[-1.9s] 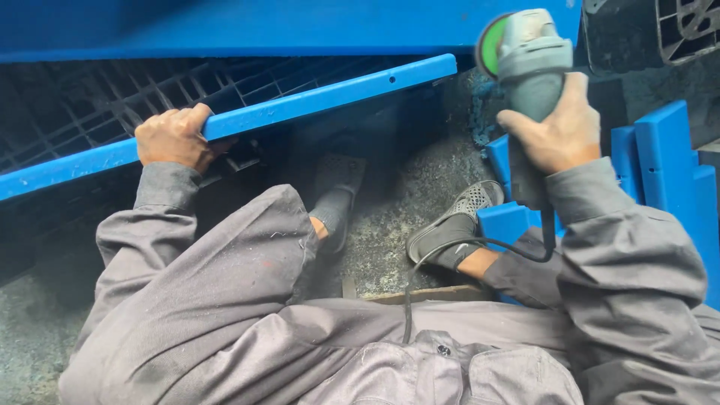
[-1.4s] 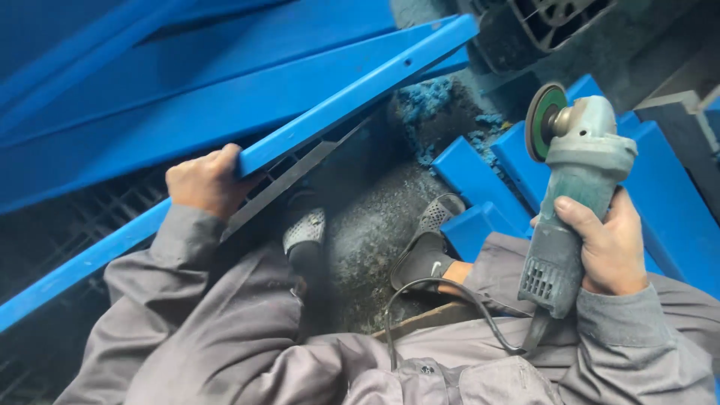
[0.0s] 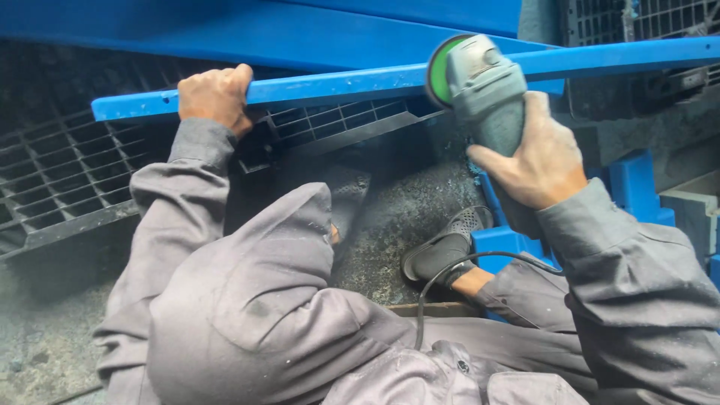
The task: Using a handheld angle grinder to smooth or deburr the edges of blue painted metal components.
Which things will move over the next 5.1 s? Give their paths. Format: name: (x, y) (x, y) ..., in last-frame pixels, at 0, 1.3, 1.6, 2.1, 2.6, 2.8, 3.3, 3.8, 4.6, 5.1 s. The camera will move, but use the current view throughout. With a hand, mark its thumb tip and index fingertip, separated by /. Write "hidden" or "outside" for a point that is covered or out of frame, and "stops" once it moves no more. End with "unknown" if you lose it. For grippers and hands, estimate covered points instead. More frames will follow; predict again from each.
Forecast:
angle grinder with green disc: (495, 118) (452, 109) (383, 102) outside (494, 108) (545, 112) (654, 126) (582, 116) (304, 129) (410, 142)
long blue bar: (416, 79) (425, 75) (421, 70) (427, 78) (443, 76) (428, 74) (412, 91) (517, 69) (450, 85) (449, 92)
left hand: (241, 104)/(241, 91) (248, 100)/(245, 84) (261, 105)/(238, 87) (268, 105)/(243, 90) (273, 105)/(252, 89) (239, 105)/(230, 89) (170, 128)/(132, 118) (282, 109)/(258, 83) (280, 107)/(259, 87) (287, 113)/(261, 87)
right hand: (475, 148)/(525, 101) (437, 143)/(480, 90) (384, 143)/(416, 79) (684, 121)/outside (479, 143)/(530, 84) (523, 141)/(579, 89) (629, 136)/(688, 119) (554, 139)/(610, 106) (304, 163)/(320, 100) (391, 168)/(421, 115)

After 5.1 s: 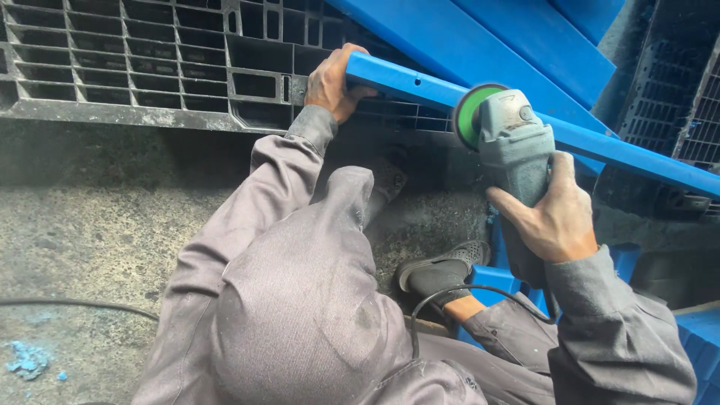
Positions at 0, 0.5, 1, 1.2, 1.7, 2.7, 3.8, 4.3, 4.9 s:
angle grinder with green disc: (520, 171) (444, 114) (678, 215) (637, 208) (488, 138) outside outside outside outside
long blue bar: (557, 133) (556, 127) (596, 129) (592, 131) (582, 118) (691, 129) hidden hidden (572, 363)
left hand: (374, 91)/(364, 54) (374, 90)/(362, 53) (380, 87)/(370, 55) (383, 80)/(374, 49) (378, 81)/(370, 51) (616, 72)/(625, 8) unknown
right hand: (490, 190)/(540, 149) (425, 154)/(471, 102) (642, 221)/(694, 221) (604, 212)/(661, 209) (466, 170)/(517, 120) (697, 401)/(689, 395) outside outside outside

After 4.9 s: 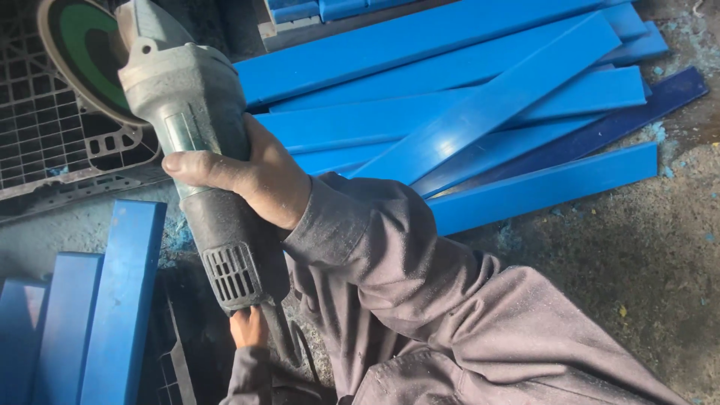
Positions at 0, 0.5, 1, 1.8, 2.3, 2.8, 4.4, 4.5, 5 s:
angle grinder with green disc: (200, 141) (171, 141) (170, 170) (319, 159) (337, 218) (362, 302) hidden (318, 236) (229, 356)
long blue bar: (450, 135) (435, 135) (449, 127) hidden hidden hidden hidden hidden hidden
long blue bar: (191, 355) (191, 355) (191, 355) (191, 355) (212, 325) (199, 357) outside outside outside
left hand: (311, 389)/(295, 365) (310, 356)/(304, 338) (287, 309)/(294, 298) outside outside outside outside outside outside
right hand: (174, 173)/(175, 142) (156, 166)/(165, 150) (149, 197)/(157, 174) (296, 138)/(288, 155) unknown

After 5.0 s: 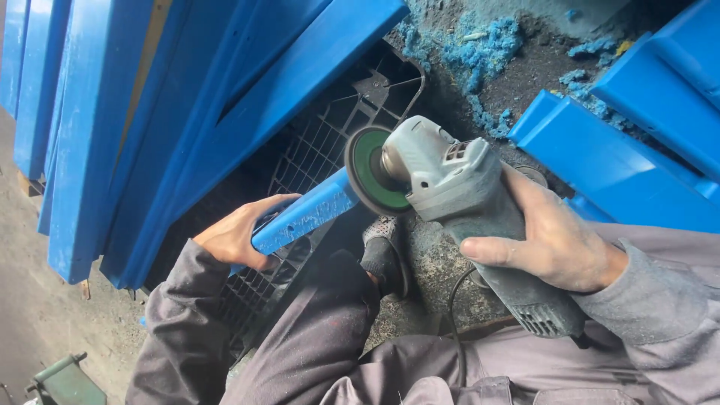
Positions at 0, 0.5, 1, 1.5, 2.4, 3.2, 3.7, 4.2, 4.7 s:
angle grinder with green disc: (478, 214) (484, 202) (512, 187) (491, 184) (307, 238) (378, 166) (388, 144) (472, 88) (477, 82)
long blue bar: (270, 236) (282, 238) (206, 264) (196, 285) (213, 296) (219, 293) (221, 285) (237, 265) (235, 268)
left hand: (273, 265)/(301, 197) (266, 287)/(301, 218) (289, 210)/(292, 167) (240, 262)/(212, 268) (273, 249)/(249, 247) (274, 247)/(251, 248) stops
right hand: (471, 248)/(466, 165) (468, 216)/(473, 168) (496, 198)/(496, 160) (484, 204)/(480, 168) (322, 267)/(314, 216) (376, 198)/(390, 143) (386, 180)/(403, 121) (453, 124)/(491, 54) (458, 117)/(497, 55)

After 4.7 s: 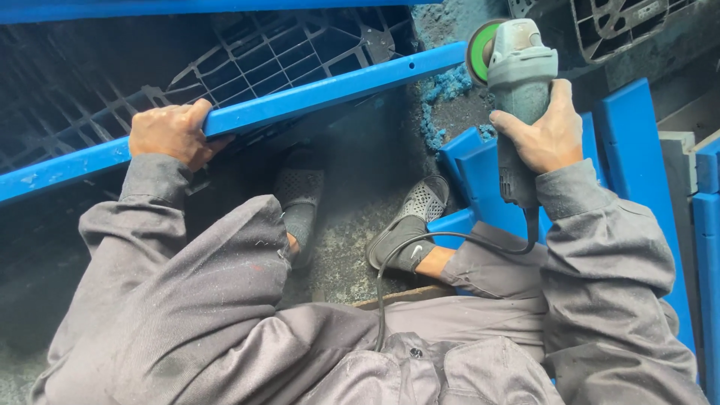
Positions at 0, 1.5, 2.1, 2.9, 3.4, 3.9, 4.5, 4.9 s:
angle grinder with green disc: (520, 101) (172, 184) (232, 166) (525, 149) outside (682, 233) (671, 223) (669, 236)
long blue bar: (191, 130) (118, 162) (126, 156) (150, 146) (225, 112) (388, 43) (399, 50) (312, 33)
left hand: (230, 139)/(203, 122) (92, 175)/(87, 167) (98, 168)/(94, 164) (123, 171)/(87, 158) (250, 131)/(226, 106) (288, 85)/(289, 23) (293, 116)/(274, 24) (308, 82)/(263, 20)
right hand: (495, 117)/(539, 92) (190, 223)/(187, 158) (235, 202)/(249, 144) (503, 162)/(541, 140) outside/(689, 269) (688, 245)/(663, 215) (671, 234)/(655, 211) (667, 243)/(663, 214)

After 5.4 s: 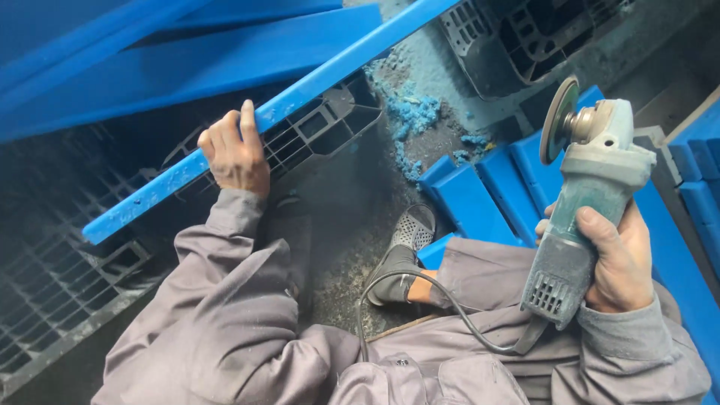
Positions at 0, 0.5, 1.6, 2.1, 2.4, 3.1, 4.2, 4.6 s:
angle grinder with green disc: (591, 202) (535, 184) (452, 116) (301, 194) (199, 251) (397, 153) (447, 133) (206, 253)
long blue bar: (287, 104) (309, 100) (372, 96) (333, 116) (319, 134) (338, 126) (372, 108) (334, 107)
left hand: (250, 135)/(245, 113) (149, 229)/(119, 224) (211, 215)/(186, 210) (212, 218)/(192, 216) (203, 220)/(189, 215) (219, 217)/(192, 213) (216, 212)/(196, 207) (203, 216)/(182, 212)
right hand: (583, 214)/(582, 182) (520, 203)/(530, 176) (437, 139)/(472, 100) (306, 226)/(312, 174) (225, 281)/(213, 225) (382, 178)/(412, 143) (427, 157)/(466, 125) (243, 278)/(225, 216)

